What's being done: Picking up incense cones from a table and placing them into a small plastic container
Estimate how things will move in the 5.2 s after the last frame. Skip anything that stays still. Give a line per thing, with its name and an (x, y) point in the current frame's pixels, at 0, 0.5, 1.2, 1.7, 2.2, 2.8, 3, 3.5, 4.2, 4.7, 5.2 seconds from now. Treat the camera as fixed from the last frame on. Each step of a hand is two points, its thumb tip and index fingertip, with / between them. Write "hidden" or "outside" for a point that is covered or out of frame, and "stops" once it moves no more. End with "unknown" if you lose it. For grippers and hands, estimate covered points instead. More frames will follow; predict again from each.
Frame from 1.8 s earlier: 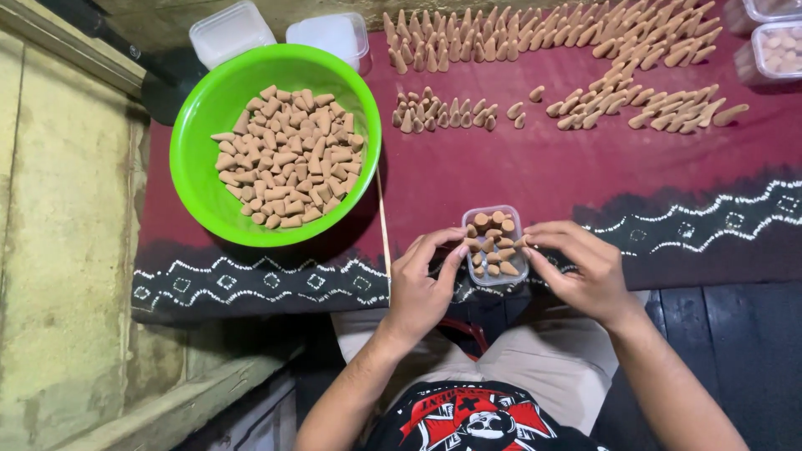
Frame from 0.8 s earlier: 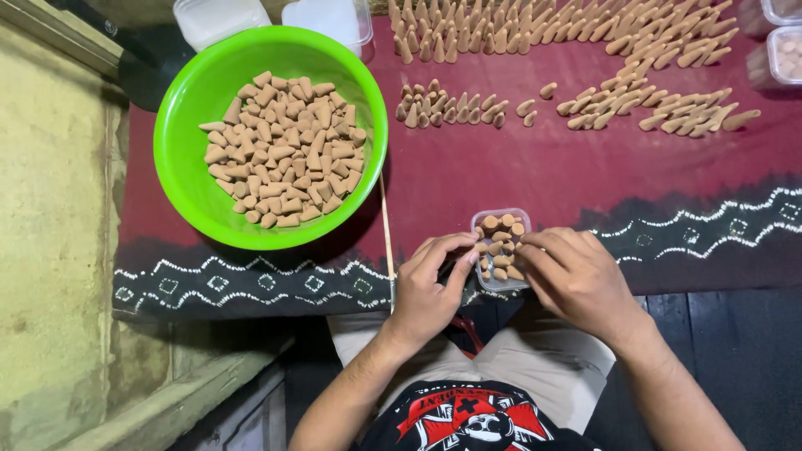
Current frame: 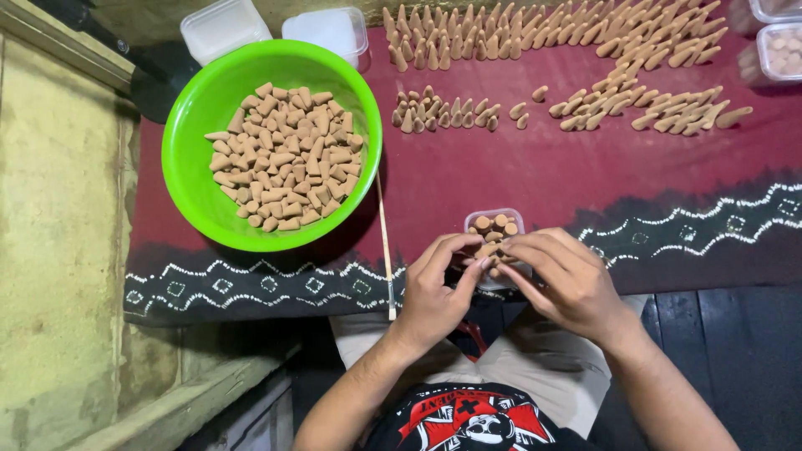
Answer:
tan incense cone: (504, 252) (502, 248) (481, 255) (475, 246) (477, 246) (477, 246) (477, 246) (477, 246) hidden hidden hidden
tan incense cone: hidden hidden hidden hidden hidden hidden hidden (557, 201) (546, 215) (547, 223) (517, 268)
left hand: (484, 255)/(479, 236) (486, 262)/(475, 235) (464, 252)/(464, 236) (471, 252)/(458, 231) (479, 252)/(461, 229) (478, 249)/(460, 225) (478, 250)/(460, 225) (483, 253)/(457, 224) (471, 251)/(458, 221) stops
right hand: (505, 266)/(499, 253) (509, 257)/(505, 252) (479, 257)/(477, 256) (483, 263)/(475, 258) (645, 97)/(647, 86) (635, 60)/(637, 53) (642, 59)/(643, 51) (573, 204)/(577, 198) (546, 225)/(558, 224) (569, 214)/(555, 198) (518, 274)/(524, 267)

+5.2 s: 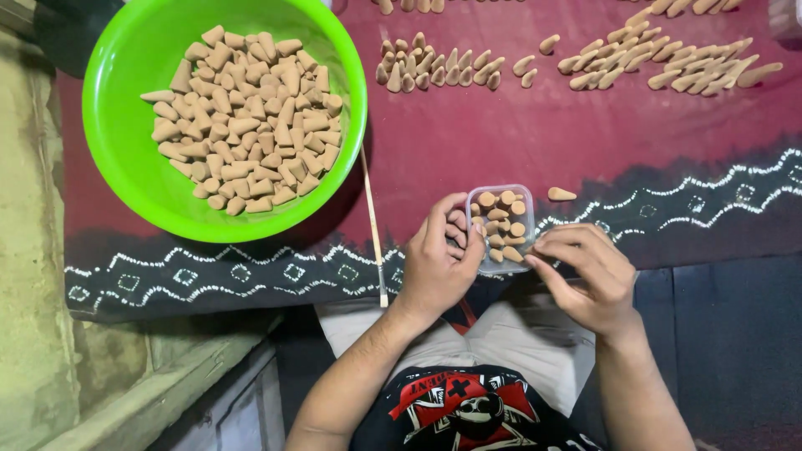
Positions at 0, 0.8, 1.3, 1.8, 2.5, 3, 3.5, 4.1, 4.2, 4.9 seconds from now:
tan incense cone: (561, 194) (561, 194) (558, 199) (523, 248) (494, 248) (487, 250) stops
right hand: (526, 256)/(534, 249) (523, 260)/(520, 250) (560, 198)/(557, 191) (525, 252)/(532, 252) (500, 257)/(493, 256) (493, 268)/(490, 255) (503, 267)/(506, 232) (509, 273)/(502, 218) (538, 256)/(534, 203) (692, 3)/outside

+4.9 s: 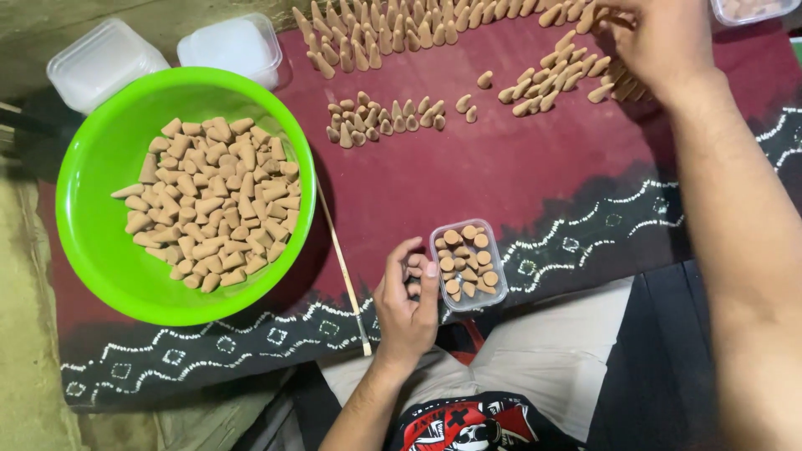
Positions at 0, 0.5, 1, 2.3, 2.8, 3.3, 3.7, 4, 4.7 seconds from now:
tan incense cone: hidden hidden hidden (497, 279) (486, 281) (480, 286) stops
tan incense cone: hidden hidden hidden (413, 307) (417, 308) (427, 308) (459, 321) (446, 291) (450, 279)
left hand: (431, 266)/(421, 242) (431, 264)/(421, 240) (424, 265)/(417, 243) (415, 318)/(396, 307) (415, 319)/(399, 310) (424, 319)/(408, 312) (470, 333)/(449, 327) (447, 318)/(448, 303) (451, 300)/(451, 283)

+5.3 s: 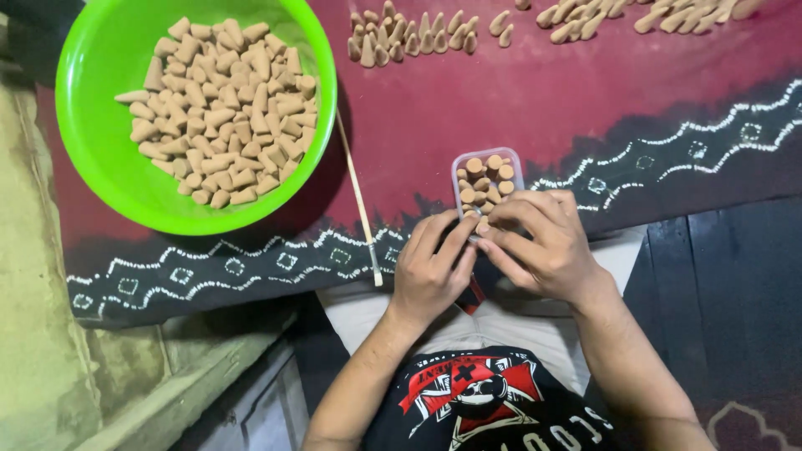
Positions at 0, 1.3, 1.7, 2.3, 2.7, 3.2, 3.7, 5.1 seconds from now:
tan incense cone: (474, 218) (483, 232) stops
tan incense cone: hidden hidden outside (509, 281) (497, 269) (451, 234) (445, 228) (491, 216)
tan incense cone: hidden hidden hidden hidden (516, 268) (489, 211) (482, 202) (525, 201)
left hand: (476, 234)/(479, 216) (462, 233)/(439, 205) (453, 229)/(444, 214) (498, 288)/(498, 268) (488, 284)/(487, 272) (448, 243)/(442, 242) (443, 235)/(435, 234) (502, 247)/(493, 217)

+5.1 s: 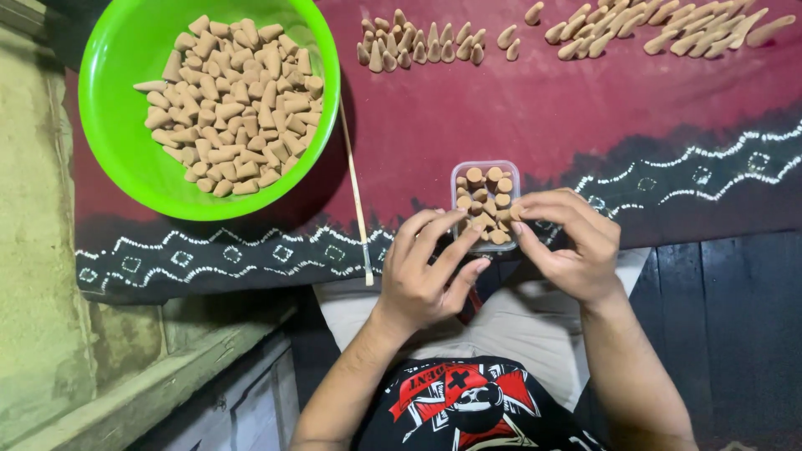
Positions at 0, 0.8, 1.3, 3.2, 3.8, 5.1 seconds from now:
tan incense cone: (516, 212) (498, 214) (491, 212) (507, 226) (507, 226) hidden
tan incense cone: hidden hidden hidden hidden (468, 293) (414, 254)
tan incense cone: hidden hidden hidden hidden (478, 279) (468, 218)
left hand: (485, 255)/(479, 225) (490, 253)/(477, 223) (487, 249)/(476, 222) (439, 232)/(438, 220) (467, 293)/(465, 275) (420, 263)/(409, 255)
right hand: (510, 216)/(517, 212) (496, 221)/(495, 223) (490, 220)/(493, 221) unknown

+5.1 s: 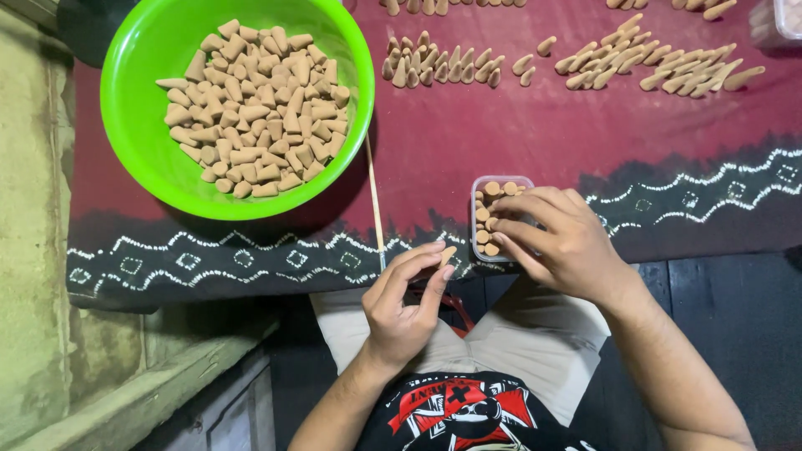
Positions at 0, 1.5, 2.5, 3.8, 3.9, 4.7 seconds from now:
tan incense cone: (446, 256) (485, 212) (485, 211) hidden hidden hidden
tan incense cone: (493, 224) (519, 190) (509, 199) hidden hidden hidden
tan incense cone: hidden hidden hidden outside (614, 10) (550, 211)
left hand: (451, 265)/(441, 256) (521, 251)/(497, 214) (519, 251)/(497, 214) (516, 255)/(487, 208) (505, 248)/(482, 208) (484, 235)/(491, 218)
right hand: (495, 230)/(495, 228) (517, 199)/(517, 196) (524, 206)/(515, 205) (643, 10)/outside unknown

